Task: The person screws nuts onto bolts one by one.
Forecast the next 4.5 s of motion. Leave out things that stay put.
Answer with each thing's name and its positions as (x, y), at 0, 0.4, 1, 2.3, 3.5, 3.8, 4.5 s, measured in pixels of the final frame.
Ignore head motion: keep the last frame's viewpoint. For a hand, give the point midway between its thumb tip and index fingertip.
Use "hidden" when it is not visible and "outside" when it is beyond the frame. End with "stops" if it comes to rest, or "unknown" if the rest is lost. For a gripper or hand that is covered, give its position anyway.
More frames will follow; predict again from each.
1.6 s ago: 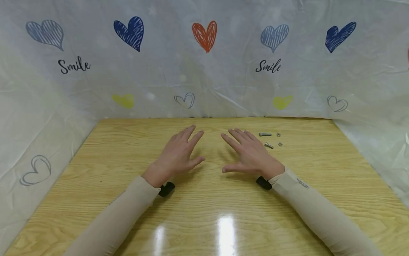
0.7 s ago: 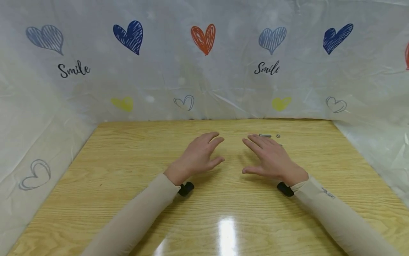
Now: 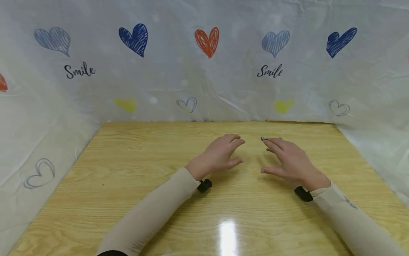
left hand: (231, 150) (239, 152) (248, 152) (258, 149) (255, 151) stops
right hand: (249, 155) (258, 154) (267, 151) (270, 147) (267, 148) stops

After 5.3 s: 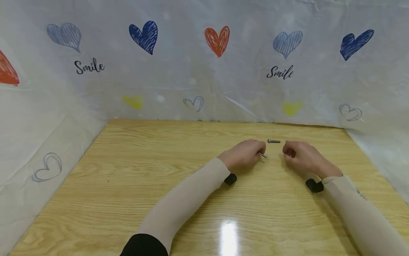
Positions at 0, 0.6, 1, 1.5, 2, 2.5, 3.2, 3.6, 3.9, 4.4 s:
silver metal bolt: (263, 155) (253, 157) (250, 158) (242, 158) (235, 158) (229, 155) (225, 154) stops
small silver hex nut: hidden (278, 155) (271, 156) (261, 156) (252, 157) (244, 157) (237, 155) (233, 154) stops
left hand: (248, 153) (238, 155) (236, 156) (230, 157) (222, 157) (216, 155) (213, 154) stops
right hand: (270, 154) (263, 155) (256, 155) (247, 155) (239, 156) (232, 156) (224, 155) (220, 154) stops

